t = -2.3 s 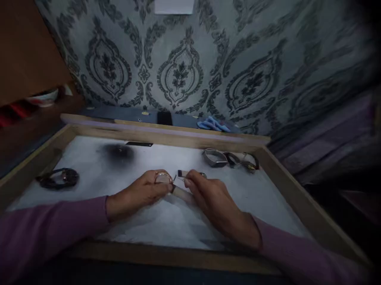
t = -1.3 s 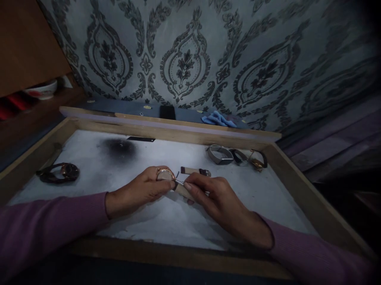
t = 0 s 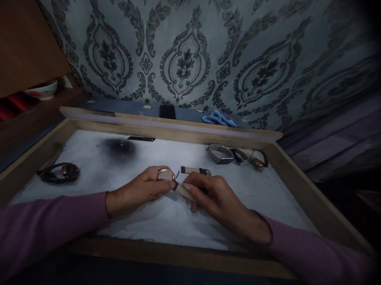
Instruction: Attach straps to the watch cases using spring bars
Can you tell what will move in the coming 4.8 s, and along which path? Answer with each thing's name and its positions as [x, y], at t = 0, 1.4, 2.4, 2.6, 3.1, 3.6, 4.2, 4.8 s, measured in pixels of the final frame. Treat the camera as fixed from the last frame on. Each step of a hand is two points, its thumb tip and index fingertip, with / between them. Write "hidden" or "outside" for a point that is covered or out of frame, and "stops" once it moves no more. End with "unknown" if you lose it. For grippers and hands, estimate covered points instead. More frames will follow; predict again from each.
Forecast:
right hand: [184, 185]/[186, 197] [181, 187]/[188, 206] [184, 187]/[194, 207] stops

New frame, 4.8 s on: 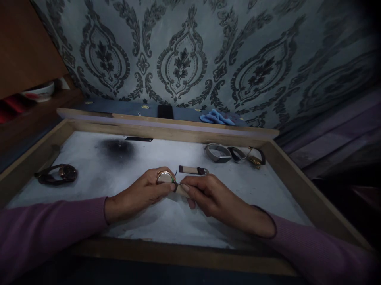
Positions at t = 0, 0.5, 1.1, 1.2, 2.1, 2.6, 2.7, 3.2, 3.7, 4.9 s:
right hand: [182, 187]/[191, 206] [182, 189]/[193, 206] [180, 186]/[186, 202] [181, 185]/[183, 200] [182, 186]/[188, 204] stops

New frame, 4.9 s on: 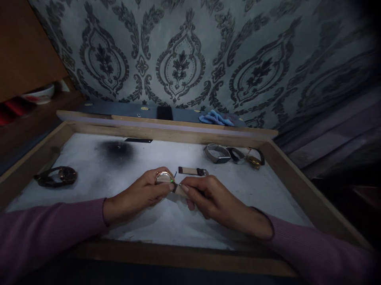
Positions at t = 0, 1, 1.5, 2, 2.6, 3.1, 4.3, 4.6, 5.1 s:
right hand: [182, 190]/[189, 207] [183, 189]/[192, 207] [182, 190]/[192, 207] [183, 191]/[191, 207] [183, 189]/[191, 207] [181, 190]/[190, 207] [183, 188]/[191, 206] [185, 188]/[191, 205] [187, 187]/[195, 201]

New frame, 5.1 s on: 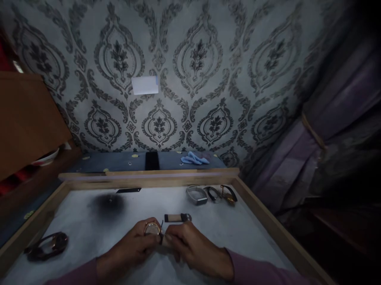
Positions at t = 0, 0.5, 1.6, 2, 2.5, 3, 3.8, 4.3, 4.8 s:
thin metal spring bar tool: hidden hidden [159, 236] [158, 237] [157, 234] [161, 230] stops
left hand: [163, 239]/[155, 237] [163, 235]/[158, 231] [158, 245]/[156, 234] [157, 246]/[155, 235] [155, 243]/[154, 233] [160, 239]/[157, 234] [161, 231]/[155, 233] [162, 233]/[155, 237] [162, 234]/[155, 237]
right hand: [168, 239]/[175, 253] [165, 232]/[176, 249] [153, 252]/[167, 253] [153, 250]/[167, 253] [153, 245]/[166, 251] [161, 237]/[174, 253] [165, 232]/[172, 250] [165, 235]/[170, 251] [163, 234]/[170, 252]

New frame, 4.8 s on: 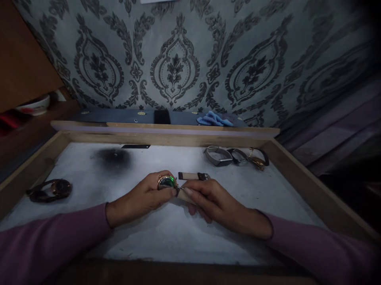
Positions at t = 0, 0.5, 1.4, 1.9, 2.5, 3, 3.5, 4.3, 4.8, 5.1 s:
right hand: [183, 191]/[189, 209] [183, 192]/[192, 210] [184, 189]/[197, 212] [184, 189]/[196, 211] [183, 190]/[196, 211] [183, 190]/[195, 211] [183, 190]/[194, 210] [184, 191]/[192, 209] [184, 191]/[194, 210] [184, 189]/[195, 210]

